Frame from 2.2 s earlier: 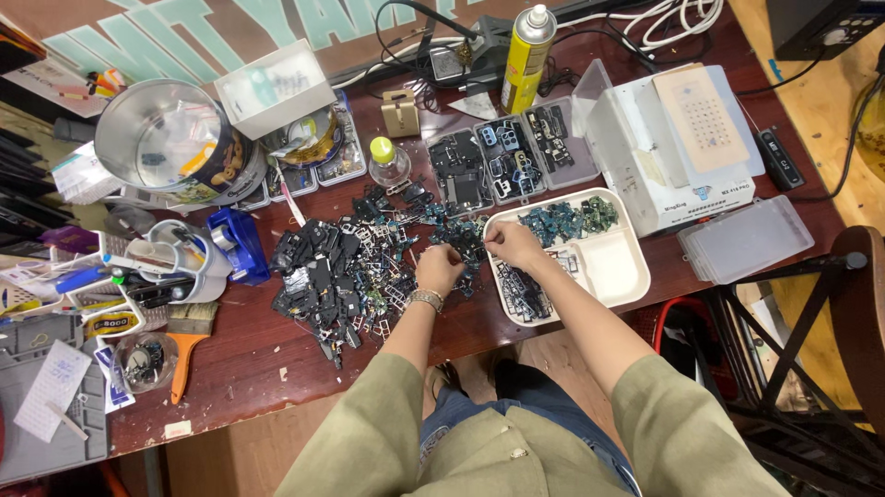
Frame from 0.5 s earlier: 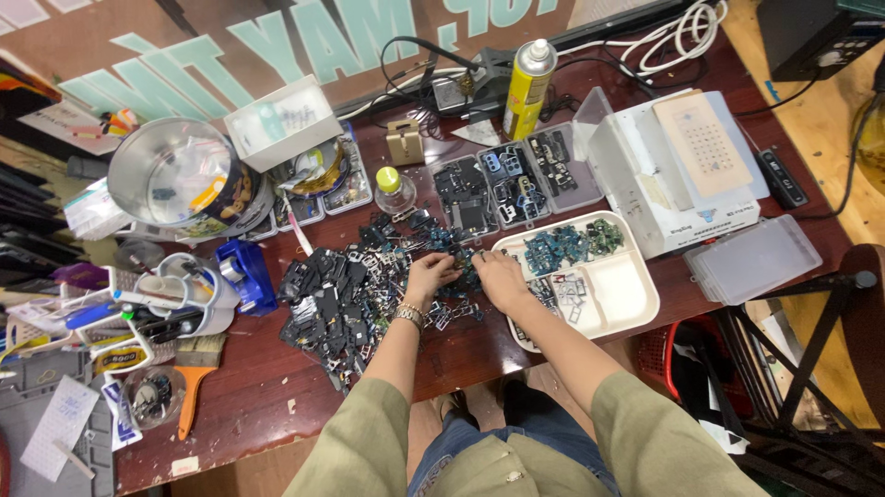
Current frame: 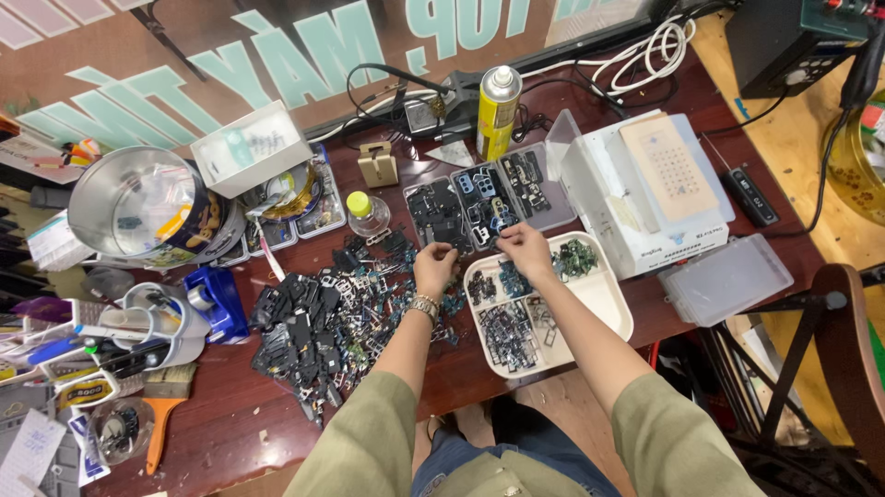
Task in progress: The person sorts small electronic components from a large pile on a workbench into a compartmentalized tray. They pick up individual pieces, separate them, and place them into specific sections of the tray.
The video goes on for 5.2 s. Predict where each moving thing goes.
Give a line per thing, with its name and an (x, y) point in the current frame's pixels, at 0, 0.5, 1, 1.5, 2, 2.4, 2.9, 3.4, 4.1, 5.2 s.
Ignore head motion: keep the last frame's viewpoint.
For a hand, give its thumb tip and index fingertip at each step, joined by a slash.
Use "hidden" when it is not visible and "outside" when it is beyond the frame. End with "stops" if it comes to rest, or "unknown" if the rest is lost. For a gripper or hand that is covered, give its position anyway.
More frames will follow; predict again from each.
small black phone component: (456, 253) (498, 226) (466, 239) hidden hidden hidden hidden hidden hidden hidden
small dark metal bracket: hidden hidden hidden hidden hidden hidden (384, 302) (411, 294) (480, 297) hidden
left hand: (454, 251)/(452, 250) (489, 229)/(482, 225) (462, 246)/(454, 242) (401, 324)/(400, 300) (392, 314)/(389, 308) (377, 305)/(381, 299) (379, 305)/(379, 301) (402, 288)/(405, 286) (471, 290)/(476, 293) (488, 283)/(489, 274)
right hand: (499, 243)/(503, 237) (518, 230)/(518, 218) (478, 243)/(482, 237) (429, 321)/(421, 294) (421, 318)/(420, 299) (412, 308)/(414, 296) (406, 299)/(410, 290) (420, 291)/(415, 281) (491, 295)/(490, 288) (514, 273)/(520, 263)

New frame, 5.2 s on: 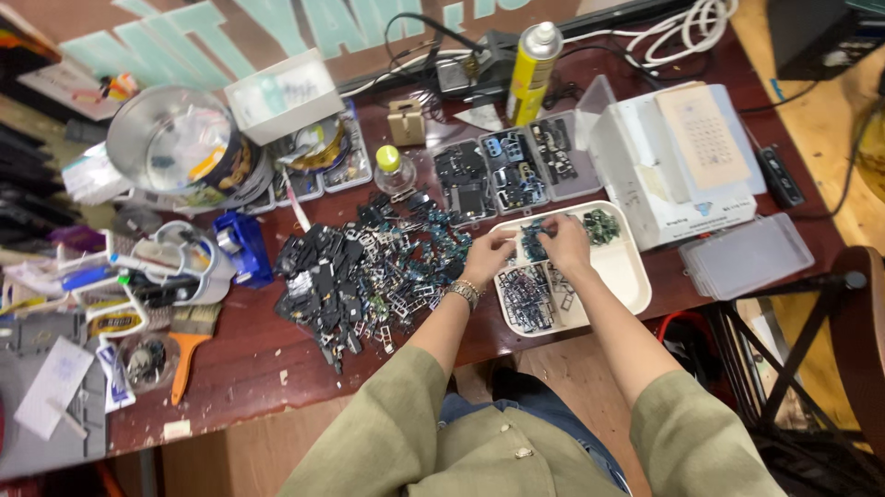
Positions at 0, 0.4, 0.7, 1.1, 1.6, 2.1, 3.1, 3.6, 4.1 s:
flat black phone cover plate: hidden hidden hidden hidden (360, 241) (395, 247) (471, 206) stops
left hand: (512, 244)/(514, 236) (401, 264)/(399, 261) (365, 275)/(361, 272) (352, 265)/(334, 255) (329, 250)/(324, 252) (364, 249)/(367, 250) (448, 222)/(444, 207) (415, 233)/(408, 223) (423, 218)/(423, 204)
right hand: (539, 236)/(545, 227) (441, 263)/(441, 253) (418, 269)/(414, 258) (397, 278)/(399, 271) (375, 252)/(372, 239) (394, 244)/(388, 238) (487, 200)/(480, 186) (436, 229)/(433, 216) (446, 223)/(449, 218)

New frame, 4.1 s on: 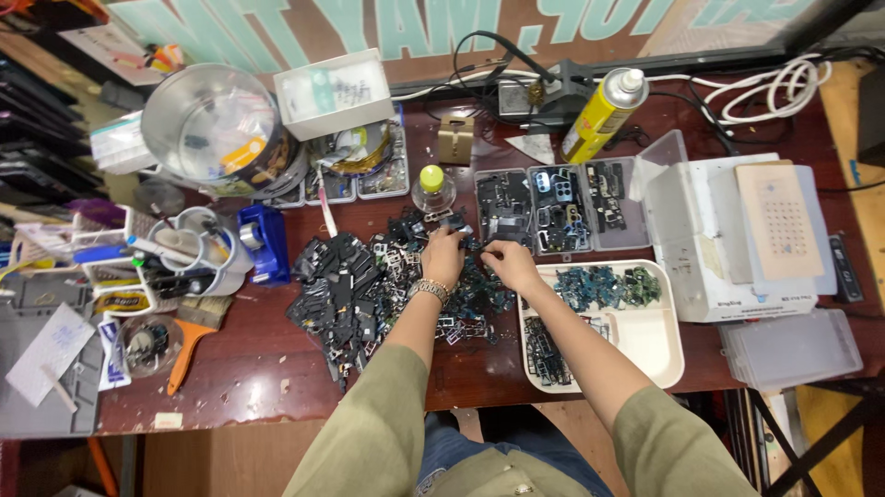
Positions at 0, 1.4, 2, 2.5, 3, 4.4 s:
small teal circuit board: (480, 250) (582, 287) (596, 295) hidden hidden hidden
left hand: (460, 250)/(464, 235) (564, 290)/(569, 283) (578, 314)/(587, 295) (480, 278)/(482, 271) (378, 301)/(375, 297) (438, 290)/(440, 285)
right hand: (483, 259)/(486, 253) (589, 291)/(590, 287) (611, 310)/(621, 292) (493, 280)/(498, 269) (412, 296)/(422, 288) (458, 278)/(456, 276)

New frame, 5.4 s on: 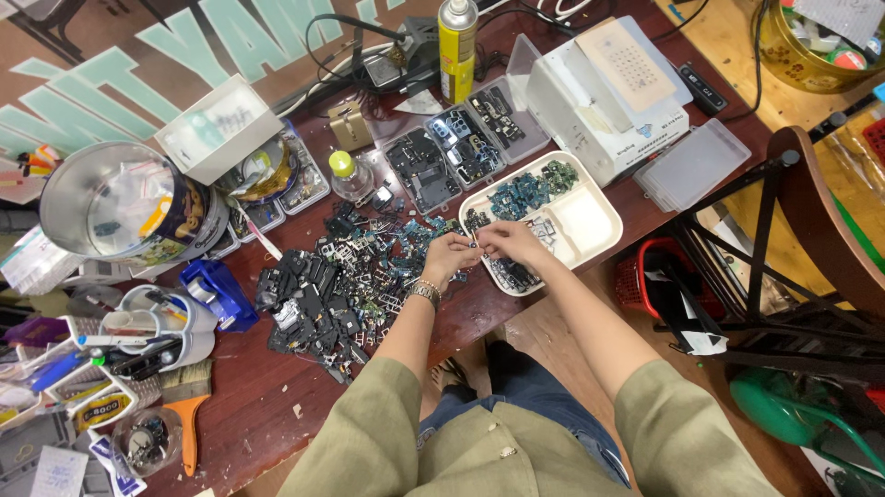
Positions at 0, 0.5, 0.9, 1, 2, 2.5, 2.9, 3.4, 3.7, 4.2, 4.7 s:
small silver camera frame: (477, 247) (529, 230) (539, 214) (535, 210) hidden hidden hidden hidden hidden hidden hidden
left hand: (479, 251)/(471, 245) (521, 233)/(520, 227) (531, 214)/(531, 211) (528, 209)/(528, 208) (477, 186)/(475, 179) (381, 247)/(380, 245) (348, 263)/(342, 256) (346, 256)/(346, 253) (340, 266)/(336, 262) (348, 266)/(349, 262) (362, 261)/(363, 257)
right hand: (484, 238)/(481, 237) (540, 219)/(540, 218) (554, 207)/(549, 207) (545, 204)/(540, 205) (488, 164)/(484, 153) (417, 241)/(414, 233) (386, 265)/(379, 254) (385, 263)/(383, 253) (363, 256)/(362, 245) (370, 252)/(366, 241) (381, 229)/(384, 229)

